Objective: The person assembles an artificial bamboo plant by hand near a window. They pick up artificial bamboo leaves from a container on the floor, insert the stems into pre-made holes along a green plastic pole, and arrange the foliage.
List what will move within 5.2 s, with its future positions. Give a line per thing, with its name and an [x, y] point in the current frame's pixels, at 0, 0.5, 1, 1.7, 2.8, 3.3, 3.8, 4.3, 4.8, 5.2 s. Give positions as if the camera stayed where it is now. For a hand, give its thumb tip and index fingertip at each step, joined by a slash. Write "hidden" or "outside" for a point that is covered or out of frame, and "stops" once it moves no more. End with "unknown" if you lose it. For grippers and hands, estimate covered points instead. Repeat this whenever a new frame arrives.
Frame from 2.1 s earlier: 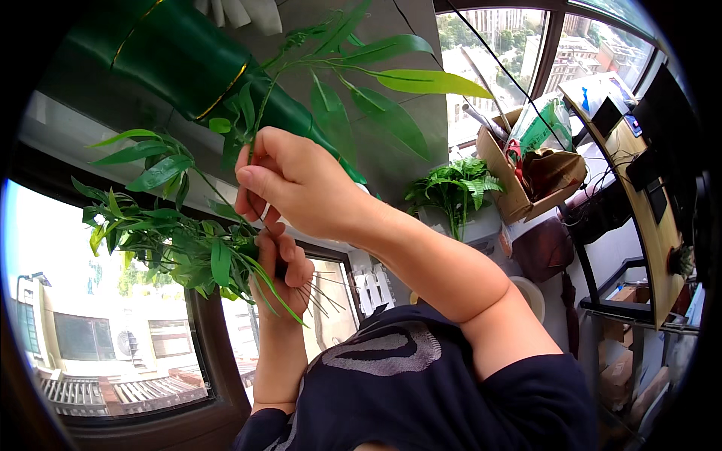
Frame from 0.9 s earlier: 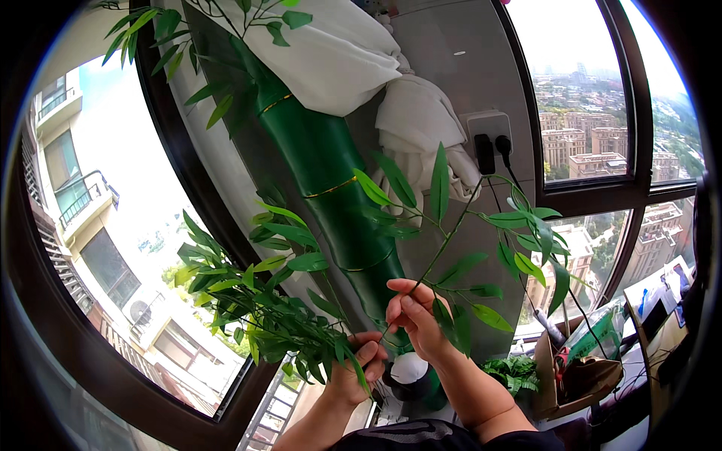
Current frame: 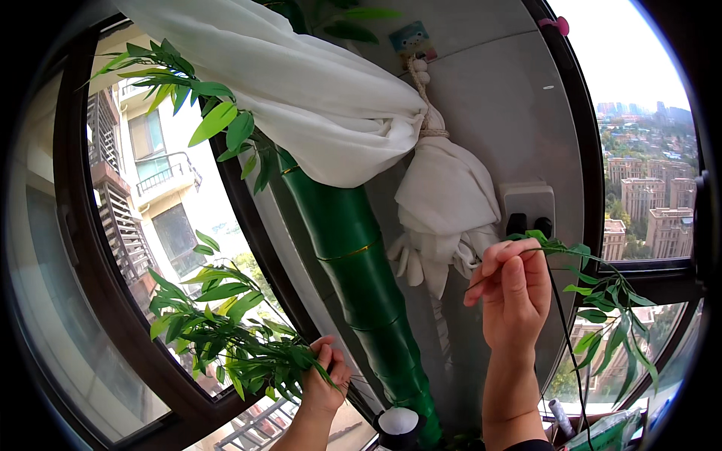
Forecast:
bunch of artificial bamboo leaves: [235, 336] [207, 331] [195, 305] [206, 285] [176, 243] outside [256, 19] [258, 29] [307, 37] [305, 34]
artificial bamboo sprig: [598, 288] [520, 49] [406, 6] [417, 15] [408, 27] [422, 34] [438, 76] [422, 50] [441, 55] [439, 56]
white draped curtain: [310, 96] [310, 96] [310, 96] [310, 96] [310, 96] [365, 142] [346, 148] [361, 152] [375, 162] [373, 160]
left hand: [323, 346]/[328, 339] [291, 330]/[295, 321] [289, 302]/[293, 291] [307, 285]/[312, 276] [297, 284]/[311, 274] [356, 59]/[356, 57] [314, 104]/[314, 105] [329, 96]/[333, 96] [344, 109]/[348, 113] [340, 119]/[344, 119]
right hand: [519, 258]/[504, 257] [421, 24]/[413, 28] [354, 93]/[353, 97] [342, 96]/[342, 101] [349, 118]/[347, 112] [338, 117]/[332, 113] [354, 83]/[351, 84] [348, 118]/[344, 117] [347, 141]/[338, 136] [347, 126]/[344, 118]

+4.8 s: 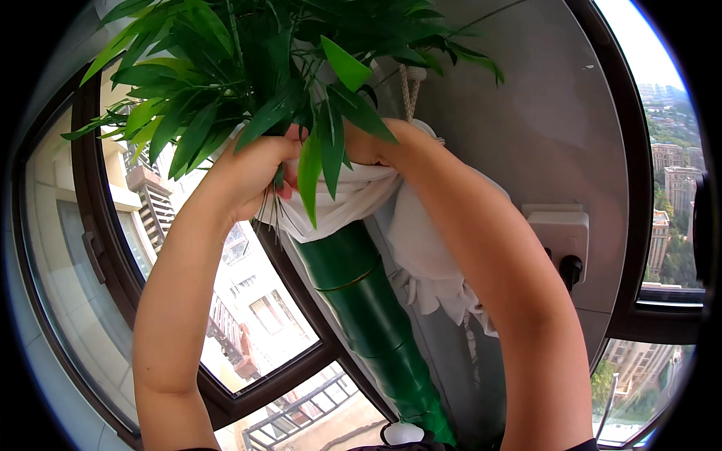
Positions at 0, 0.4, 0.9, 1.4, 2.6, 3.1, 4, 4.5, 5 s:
bunch of artificial bamboo leaves: [243, 73] [239, 72] [219, 83] [214, 93] [194, 96] [135, 93] [81, 307] [196, 334] [266, 316]
artificial bamboo sprig: [429, 45] [435, 45] [449, 40] [440, 36] [446, 51] [406, 49] [424, 57] [388, 107] [388, 107]
artificial bamboo sprig: hidden hidden hidden hidden hidden hidden hidden [177, 261] [266, 254]
white draped curtain: [344, 194] [342, 191] [336, 184] [344, 185] [334, 175] [282, 136] stops
left hand: [300, 142]/[307, 144] [297, 153]/[300, 153] [284, 155]/[291, 156] [280, 137]/[305, 141] [286, 118]/[310, 113] [217, 108]/[248, 108] [117, 287]/[124, 277] [245, 339]/[255, 341] [301, 349]/[327, 363]
right hand: [326, 164]/[322, 156] [336, 141]/[335, 131] [334, 110]/[342, 112] [343, 137]/[345, 126] [352, 136]/[351, 136] [354, 153]/[360, 146] [374, 133]/[374, 135] [287, 311]/[293, 302] [299, 341]/[311, 343]

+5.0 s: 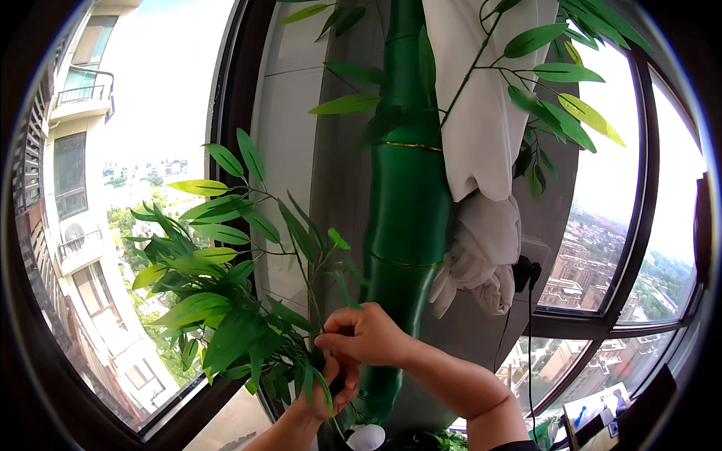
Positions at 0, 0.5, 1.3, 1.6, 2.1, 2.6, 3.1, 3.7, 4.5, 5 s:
bunch of artificial bamboo leaves: [231, 310] [241, 291] [243, 293] [251, 289] [255, 266] [249, 202] [256, 174] [258, 181] [244, 137] [253, 120]
artificial bamboo sprig: [259, 209] [291, 191] [267, 186] [244, 149] [264, 128] [343, 63] [350, 56] hidden hidden hidden
left hand: [326, 354]/[356, 366] [339, 349]/[353, 350] [338, 370]/[343, 364] [340, 359]/[356, 352] [337, 308]/[341, 325] [326, 253]/[352, 259] [307, 214]/[318, 226] [310, 216]/[321, 227] [328, 129]/[338, 130] [336, 106]/[335, 109]
right hand: [322, 344]/[332, 345] [343, 326]/[350, 324] [323, 319]/[326, 320] [331, 246]/[332, 254] [340, 248]/[338, 256] [357, 147]/[363, 149] [370, 113]/[372, 107] [362, 113]/[339, 115] [352, 106]/[348, 97] [344, 106]/[353, 105]

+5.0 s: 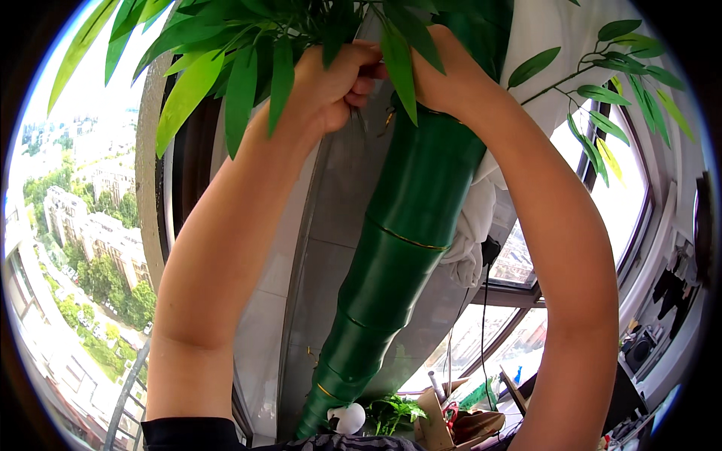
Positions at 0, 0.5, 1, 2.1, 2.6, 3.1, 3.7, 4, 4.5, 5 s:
bunch of artificial bamboo leaves: [248, 39] [249, 46] [239, 27] [318, 17] [320, 25] [263, 26] [80, 291] [233, 358] [310, 354] [323, 348]
left hand: [378, 52]/[380, 56] [371, 36]/[385, 32] [371, 44]/[379, 54] [405, 48]/[408, 56] [382, 81]/[381, 76] [359, 100]/[365, 118] [243, 330]/[269, 320] [356, 399]/[361, 395] [392, 419]/[394, 413] [393, 419]/[391, 412]
right hand: [389, 56]/[391, 58] [401, 66]/[390, 64] [381, 79]/[375, 73] [417, 65]/[419, 64] [406, 91]/[406, 87] [402, 311]/[409, 293] [373, 365]/[368, 355] [373, 390]/[358, 378] [395, 404]/[390, 398] [410, 382]/[406, 372]

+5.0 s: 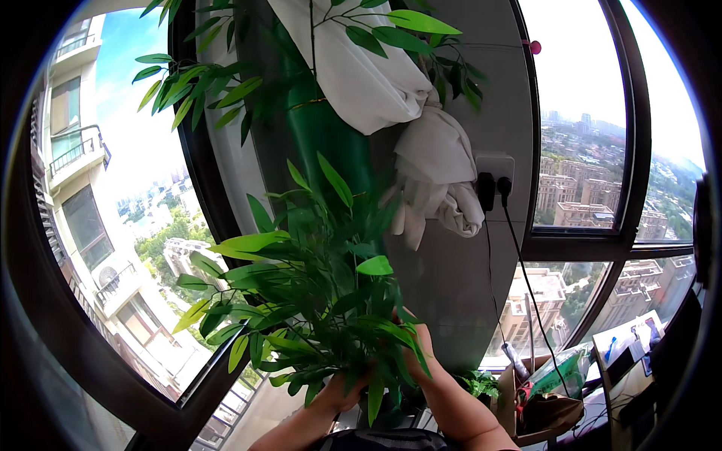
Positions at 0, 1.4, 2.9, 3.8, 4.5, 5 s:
bunch of artificial bamboo leaves: [310, 293] [237, 254] [235, 158] [245, 158] [257, 155] [257, 164]
artificial bamboo sprig: hidden [553, 201] [512, 136] [490, 159] [496, 184] [492, 174]
left hand: [374, 370]/[382, 366] [336, 298]/[337, 292] [334, 194]/[339, 190] [334, 189]/[345, 188] [331, 190]/[342, 190] [336, 192]/[346, 194]
right hand: [378, 330]/[378, 321] [451, 171]/[438, 171] [380, 168]/[383, 164] [375, 173]/[382, 169] [385, 175]/[388, 171] [379, 176]/[382, 174]

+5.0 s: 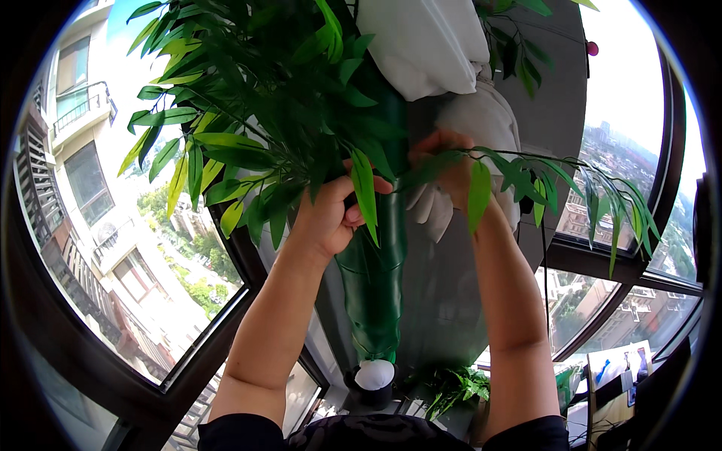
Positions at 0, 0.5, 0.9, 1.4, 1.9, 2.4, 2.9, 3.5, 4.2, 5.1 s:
bunch of artificial bamboo leaves: [265, 124] [242, 172] [242, 209] [240, 231] [252, 229] [300, 241] [287, 259] [290, 260] [280, 267] [227, 265]
artificial bamboo sprig: [547, 178] [557, 120] [511, 57] [513, 78] [517, 82] [507, 86] stops
artificial bamboo sprig: hidden hidden hidden hidden hidden hidden hidden [410, 230] [461, 221] [518, 42]
left hand: [363, 169]/[375, 172] [343, 222]/[355, 210] [335, 252]/[346, 246] [330, 272]/[343, 268] [335, 275]/[349, 275] [384, 333]/[387, 333] [363, 329]/[369, 328] [342, 324]/[355, 326] [337, 321]/[353, 322] [300, 294]/[310, 295]
right hand: [414, 154]/[417, 153] [438, 132]/[432, 131] [416, 141]/[416, 148] [421, 138]/[421, 139] [418, 163]/[420, 154] [374, 324]/[371, 315] [367, 306]/[354, 300] [361, 288]/[359, 278] [382, 302]/[377, 298] [409, 142]/[410, 131]

